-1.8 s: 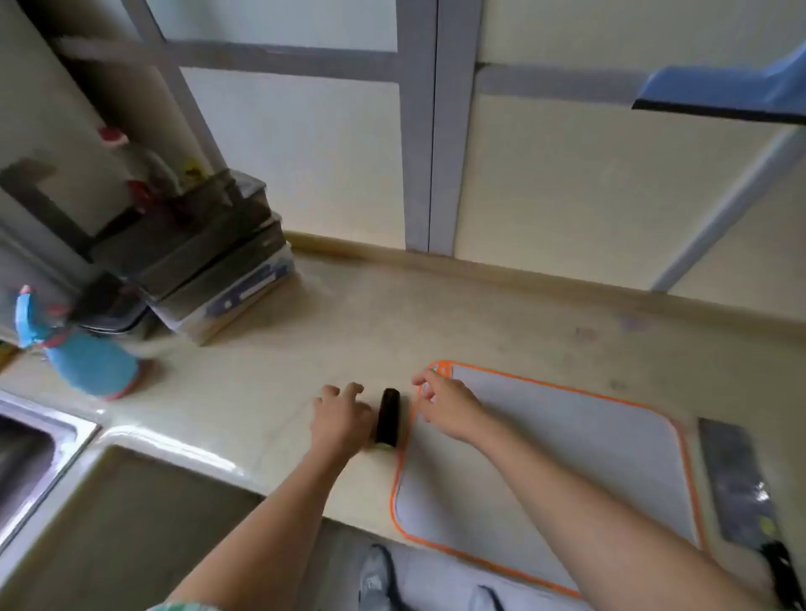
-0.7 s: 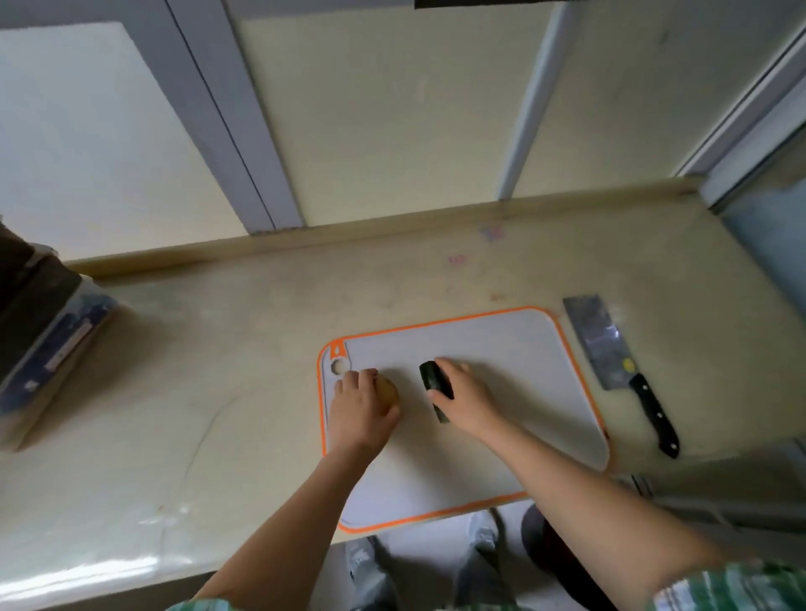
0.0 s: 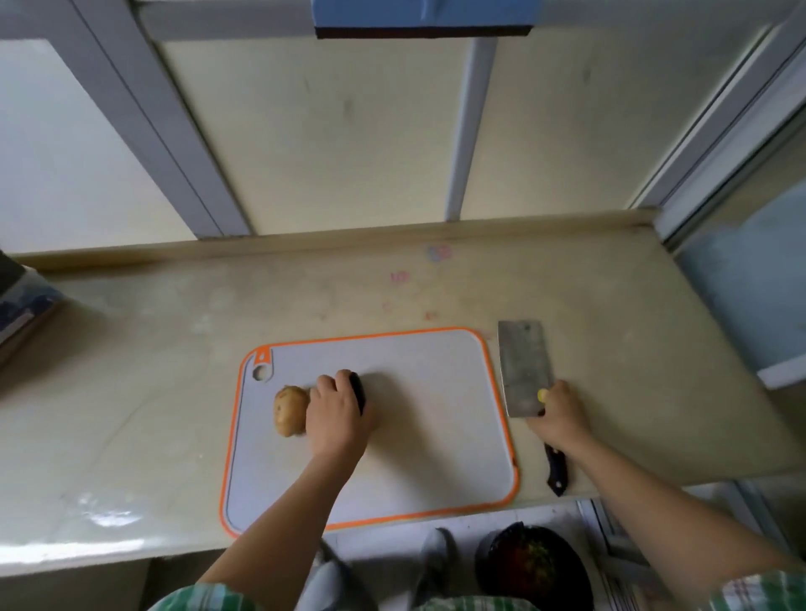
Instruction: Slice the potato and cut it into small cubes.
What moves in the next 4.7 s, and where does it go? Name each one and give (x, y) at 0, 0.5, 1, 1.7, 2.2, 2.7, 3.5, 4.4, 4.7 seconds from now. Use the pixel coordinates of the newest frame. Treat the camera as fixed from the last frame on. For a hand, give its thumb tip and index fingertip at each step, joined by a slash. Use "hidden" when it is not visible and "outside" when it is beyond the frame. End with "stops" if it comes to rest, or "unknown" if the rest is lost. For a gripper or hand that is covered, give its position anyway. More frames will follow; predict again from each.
potato: (291, 411) (274, 410) hidden hidden (382, 408) stops
dark green cucumber piece: (356, 393) (351, 404) (345, 401) (274, 416) stops
cleaver with black handle: (531, 388) (403, 375) (383, 399) (346, 401) (423, 384) (418, 387) (398, 389) stops
left hand: (364, 397)/(346, 382) (295, 400)/(289, 392) (360, 398)/(325, 414) (273, 412)/(251, 432) (391, 416)/(379, 380) (396, 418)/(375, 397) (398, 415)/(380, 407) stops
right hand: (531, 411)/(550, 397) (421, 404)/(419, 388) (408, 426)/(408, 413) (378, 425)/(371, 410) (447, 405)/(445, 401) (437, 409)/(439, 404) (427, 405)/(429, 398) (422, 413)/(423, 409) (421, 411)/(425, 405)

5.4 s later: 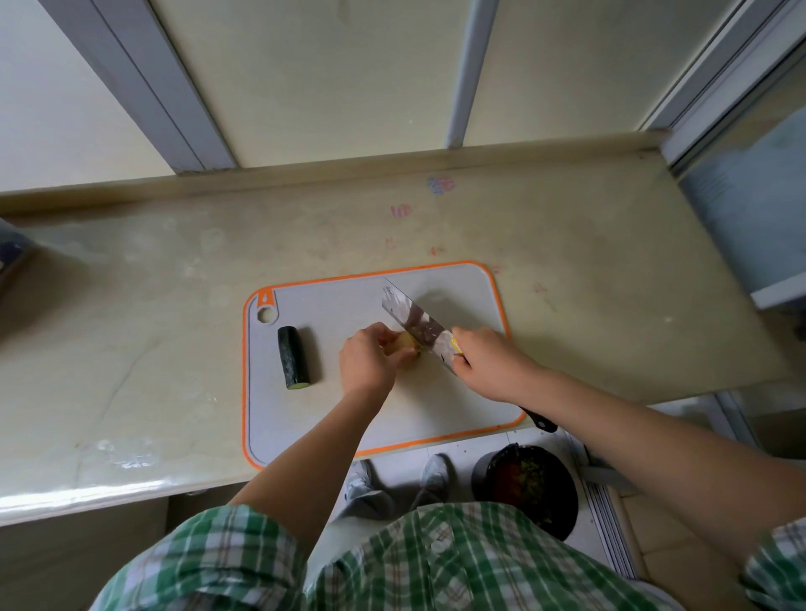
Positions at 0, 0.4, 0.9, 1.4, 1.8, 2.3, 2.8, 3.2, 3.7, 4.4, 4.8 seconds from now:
cleaver with black handle: (428, 330) (407, 327) (420, 313) (420, 329) (402, 326) (421, 310) (425, 332) (410, 330) (409, 326) (420, 333) (420, 335)
right hand: (457, 350)/(461, 349) (434, 355)/(436, 353) (446, 331)/(451, 331) (448, 350)/(450, 350) (428, 354)/(432, 348) (443, 330)/(450, 331) (454, 349)/(459, 347) (437, 351)/(438, 348) (431, 350)/(438, 343) (449, 350)/(448, 347) (451, 358)/(442, 336)

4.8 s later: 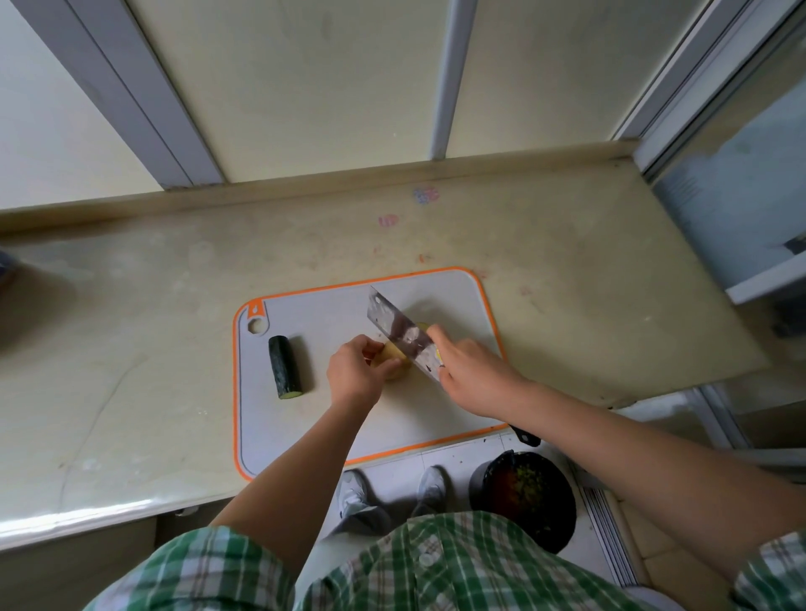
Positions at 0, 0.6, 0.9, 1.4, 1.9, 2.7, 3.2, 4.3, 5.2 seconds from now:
cleaver with black handle: (411, 338) (394, 332) (390, 333) (399, 332) (403, 330) (401, 337) (384, 333) (401, 336) (397, 339)
right hand: (442, 359)/(433, 338) (424, 363)/(417, 345) (422, 365)/(412, 347) (419, 356)/(427, 354) (428, 346)/(430, 341) (434, 359)/(428, 344) (421, 364)/(412, 344) (429, 354)/(430, 343) (426, 362)/(423, 351)

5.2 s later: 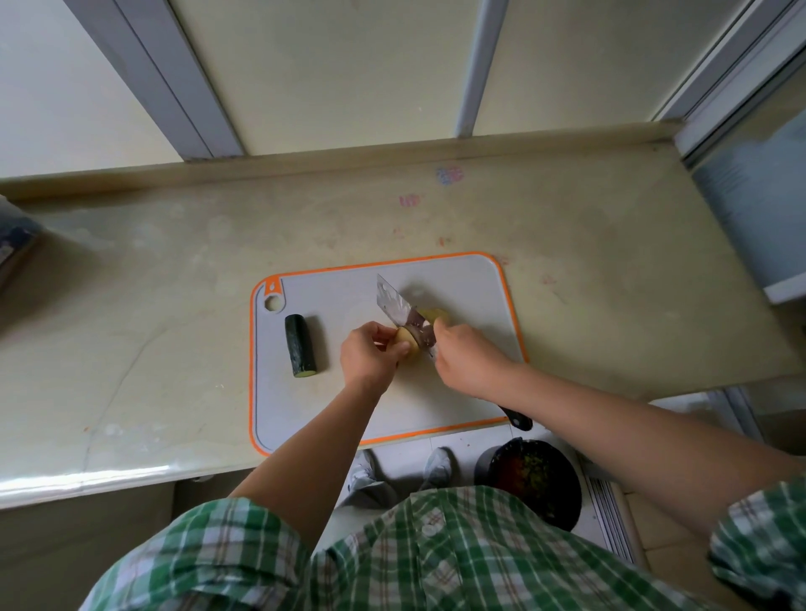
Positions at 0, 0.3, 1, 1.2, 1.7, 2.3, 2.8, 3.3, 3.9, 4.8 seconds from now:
cleaver with black handle: (414, 324) (413, 330) (420, 317) (417, 322) (407, 317) (395, 317) (404, 311) (410, 321) (412, 321) (395, 318)
right hand: (442, 348)/(440, 338) (445, 363)/(443, 355) (448, 334)/(450, 330) (448, 340)/(449, 331) (434, 339)/(434, 328) (427, 347)/(422, 330) (428, 331)/(432, 333) (437, 339)/(436, 327) (440, 344)/(438, 330) (426, 351)/(423, 332)

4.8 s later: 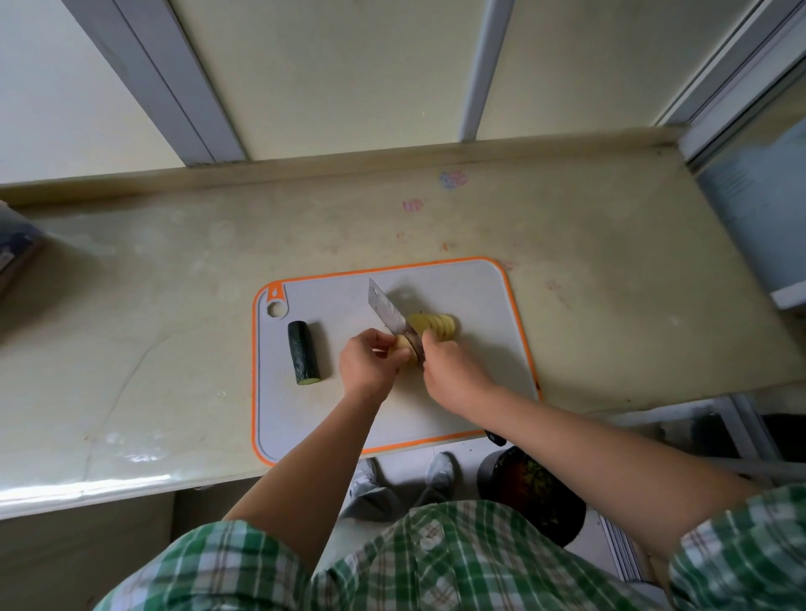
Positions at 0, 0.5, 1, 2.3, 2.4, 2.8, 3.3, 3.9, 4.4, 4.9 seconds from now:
cleaver with black handle: (399, 325) (402, 325) (406, 328) (408, 332) (403, 330) (394, 329) (406, 326) (414, 316) (408, 331) (405, 330)
right hand: (431, 358)/(427, 339) (424, 351)/(431, 351) (434, 348)/(433, 336) (436, 361)/(434, 353) (431, 361)/(429, 351) (422, 369)/(421, 352) (425, 354)/(432, 350) (438, 341)/(442, 343) (439, 350)/(438, 343) (432, 353)/(436, 352)

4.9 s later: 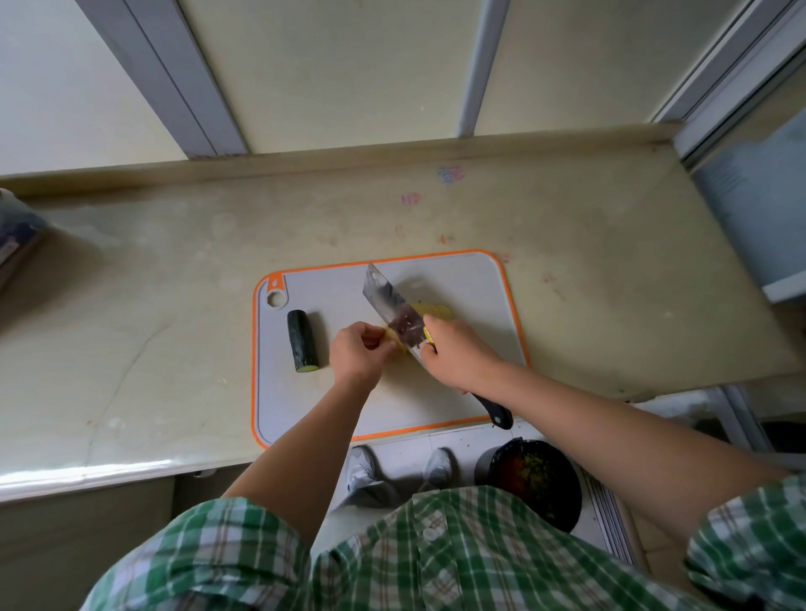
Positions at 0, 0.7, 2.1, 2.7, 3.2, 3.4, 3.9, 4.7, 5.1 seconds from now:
potato: (393, 339) (392, 339) (388, 340) (386, 337) (372, 340) (369, 339) stops
cleaver with black handle: (402, 317) (389, 315) (395, 317) (400, 317) (385, 326) (381, 325) (381, 321) (365, 320) (377, 315)
left hand: (395, 344)/(386, 335) (395, 343)/(386, 336) (390, 342)/(378, 332) (390, 343)/(379, 327) (373, 338)/(362, 352) (371, 331)/(368, 362) (368, 336)/(357, 334) stops
right hand: (429, 340)/(432, 339) (413, 347)/(416, 345) (415, 344)/(417, 339) (424, 336)/(427, 337) (411, 348)/(414, 345) (405, 349)/(409, 346) (405, 346)/(408, 343) (390, 351)/(392, 348) (398, 336)/(402, 335)

